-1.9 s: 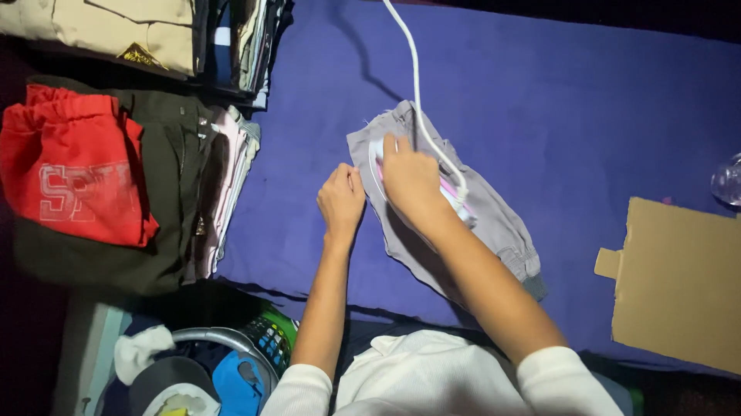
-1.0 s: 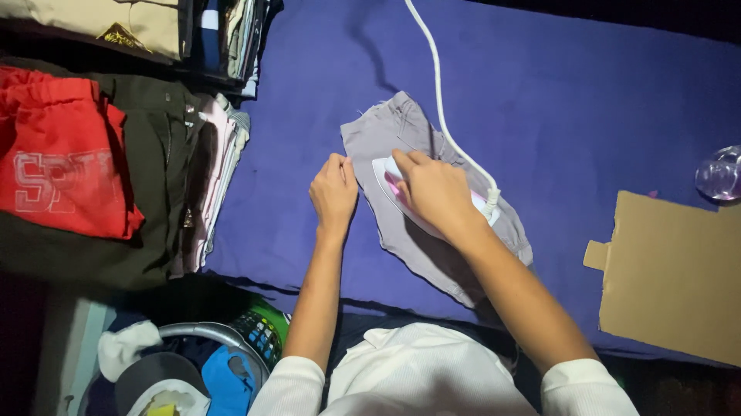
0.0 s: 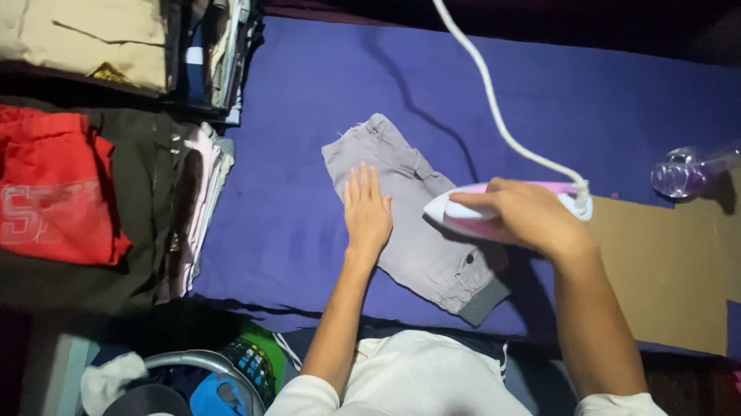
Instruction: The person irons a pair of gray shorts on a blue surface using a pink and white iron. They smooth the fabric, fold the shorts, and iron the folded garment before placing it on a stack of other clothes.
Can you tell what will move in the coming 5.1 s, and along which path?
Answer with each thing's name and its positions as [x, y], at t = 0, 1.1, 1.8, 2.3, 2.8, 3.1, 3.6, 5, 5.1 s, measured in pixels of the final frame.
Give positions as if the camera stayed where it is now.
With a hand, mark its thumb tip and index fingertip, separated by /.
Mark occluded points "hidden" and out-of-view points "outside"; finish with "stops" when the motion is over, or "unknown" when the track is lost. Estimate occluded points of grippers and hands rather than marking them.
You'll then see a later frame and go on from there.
gray shorts: [417, 220] [417, 220] [417, 220] [417, 220] [418, 215] [420, 217] [425, 233] [415, 220] [413, 222]
pink and white iron: [507, 213] [526, 192] [542, 72] [533, 84] stops
left hand: [389, 196]/[372, 168] [386, 190]/[371, 167] [382, 188]/[377, 175] [435, 248]/[437, 224] [469, 328]/[464, 261] [467, 323]/[465, 271] [444, 310]/[456, 290] [404, 229]/[399, 198] [402, 229]/[397, 198]
right hand: [489, 219]/[453, 188] [505, 182]/[500, 138] [529, 99]/[578, 79] [530, 145]/[542, 140] [496, 245]/[495, 236] [498, 248]/[494, 220] [506, 276]/[492, 257] [405, 208]/[402, 179] [402, 207]/[400, 177]

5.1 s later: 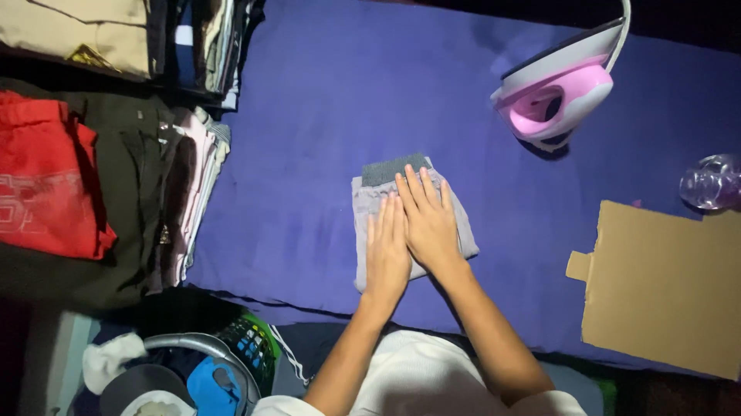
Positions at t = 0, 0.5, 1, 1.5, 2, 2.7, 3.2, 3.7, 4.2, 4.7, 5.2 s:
pink and white iron: [556, 88] [556, 88] [556, 88] [556, 88] [556, 88] [556, 88] [556, 88] [563, 94] [562, 107] [442, 265] [427, 260]
left hand: [400, 231]/[397, 198] [403, 237]/[392, 207] [403, 237]/[393, 207] [353, 245]/[349, 230] [365, 264]/[357, 275] [428, 238]/[430, 210] [419, 252]/[414, 215] [372, 274]/[360, 260] [361, 269]/[355, 260] [368, 272]/[363, 274] [370, 280]/[361, 287]
right hand: [401, 208]/[401, 176] [399, 212]/[401, 179] [400, 211]/[402, 179] [464, 214]/[465, 204] [475, 238]/[477, 237] [435, 205]/[437, 175] [423, 201]/[436, 163] [566, 114]/[614, 94] [574, 106]/[611, 81] [429, 268]/[411, 238] [401, 264]/[399, 228]

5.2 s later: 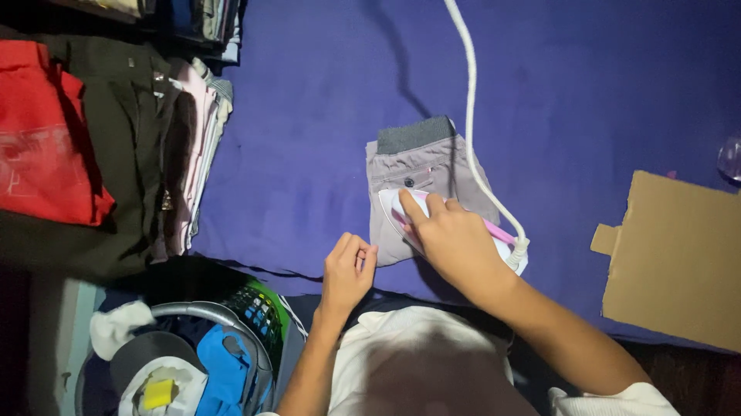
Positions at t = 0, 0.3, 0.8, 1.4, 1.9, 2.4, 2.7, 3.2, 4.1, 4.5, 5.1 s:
pink and white iron: [449, 229] [448, 244] [428, 231] [418, 239] [483, 270] [478, 238] [481, 242] [474, 227] [495, 225] [505, 222] [625, 90]
left hand: [374, 246]/[365, 253] [373, 247]/[365, 254] [365, 265]/[359, 262] [341, 253]/[338, 259] [399, 198]/[397, 190] [400, 191]/[410, 169] [384, 192]/[393, 169] [397, 194]/[398, 154] [392, 196]/[399, 158] [400, 196]/[411, 165] [452, 242]/[453, 205]
right hand: [409, 230]/[408, 192] [408, 244]/[409, 204] [390, 235]/[389, 193] [371, 240]/[372, 206] [448, 269]/[448, 231] [446, 233]/[457, 194] [449, 241]/[458, 203] [453, 232]/[462, 188] [469, 235]/[469, 194] [486, 215]/[491, 170] [621, 110]/[678, 61]

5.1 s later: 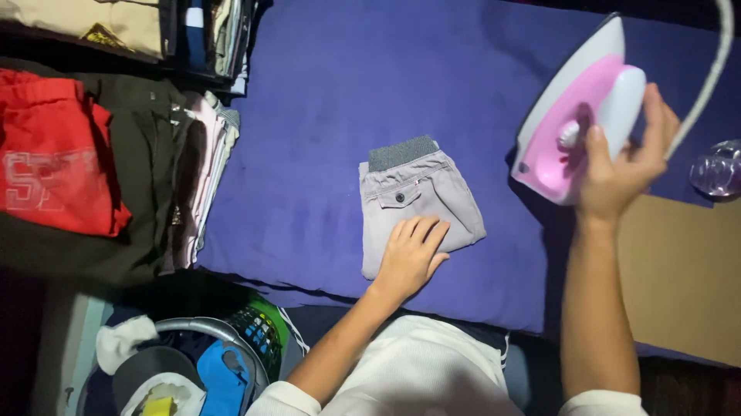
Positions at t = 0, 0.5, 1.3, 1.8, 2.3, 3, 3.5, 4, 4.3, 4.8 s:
gray shorts: [419, 208] [416, 189] [391, 241] [386, 247] [378, 255] [385, 243] [418, 222] [411, 216] [408, 222] [408, 222]
pink and white iron: [579, 121] [569, 115] [572, 145] [564, 153] stops
left hand: [447, 260]/[446, 226] [433, 214]/[432, 199] [336, 227]/[339, 236] [341, 238]/[333, 238] [340, 244]/[327, 241] [346, 218]/[347, 200] [377, 179]/[390, 157] [363, 182]/[351, 176] [375, 232]/[338, 204] [379, 236]/[350, 208]
right hand: [592, 138]/[636, 95] [564, 136]/[610, 117] [561, 178]/[622, 173] [555, 209]/[612, 194] [393, 238]/[407, 198] [429, 232]/[452, 205] [474, 212]/[449, 200] [456, 215]/[476, 189] [408, 206]/[405, 175] [381, 201]/[373, 172]

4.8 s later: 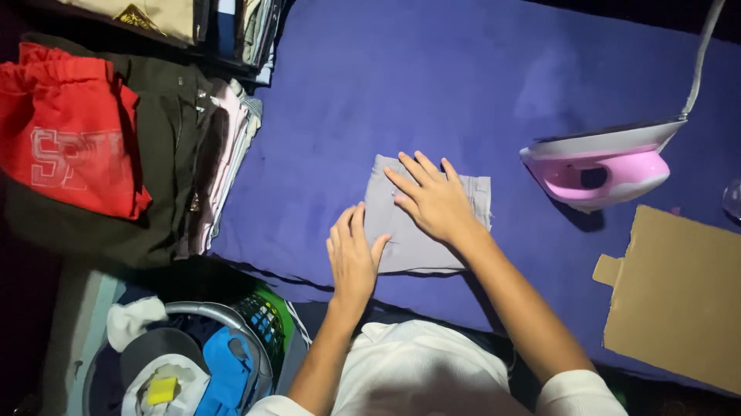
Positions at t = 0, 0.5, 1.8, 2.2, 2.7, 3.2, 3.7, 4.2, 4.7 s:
pink and white iron: [597, 164] [597, 164] [529, 199] [434, 240] [432, 248] [415, 254] [397, 254] [456, 264] [445, 255]
left hand: [390, 235]/[363, 205] [433, 280]/[442, 248] [375, 276]/[371, 269] [375, 279]/[370, 278] [373, 280]/[369, 280] [370, 283]/[366, 281] [324, 283]/[319, 290] [323, 235]/[309, 224] [325, 238]/[314, 222]
right hand: [394, 198]/[387, 168] [403, 183]/[396, 159] [530, 200]/[544, 154] [416, 244]/[391, 211] [410, 249]/[388, 212] [392, 256]/[371, 219] [369, 252]/[351, 217] [408, 264]/[395, 238] [406, 252]/[394, 216]

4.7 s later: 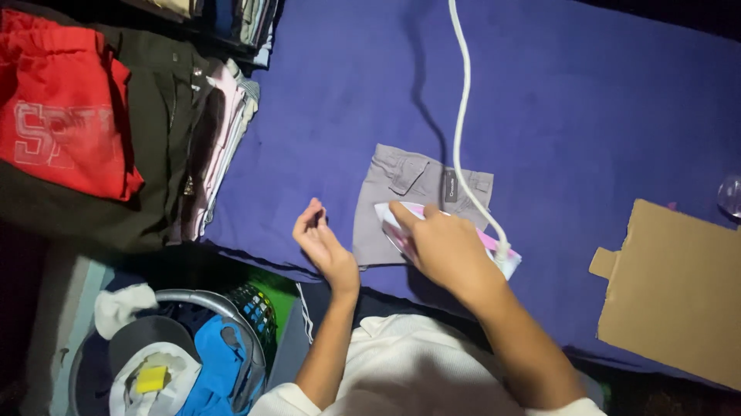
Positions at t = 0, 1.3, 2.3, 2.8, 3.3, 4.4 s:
pink and white iron: [447, 238] [449, 203] [526, 249] [499, 227] [494, 223] [572, 38]
left hand: [323, 222]/[312, 206] [355, 192]/[339, 168] [396, 208]/[383, 172] [394, 199]/[385, 163] [392, 192]/[362, 158] [392, 186]/[375, 171]
right hand: [405, 238]/[394, 201] [414, 199]/[403, 155] [505, 226]/[501, 177] [478, 212]/[479, 161] [474, 200]/[483, 152] [564, 65]/[630, 41]

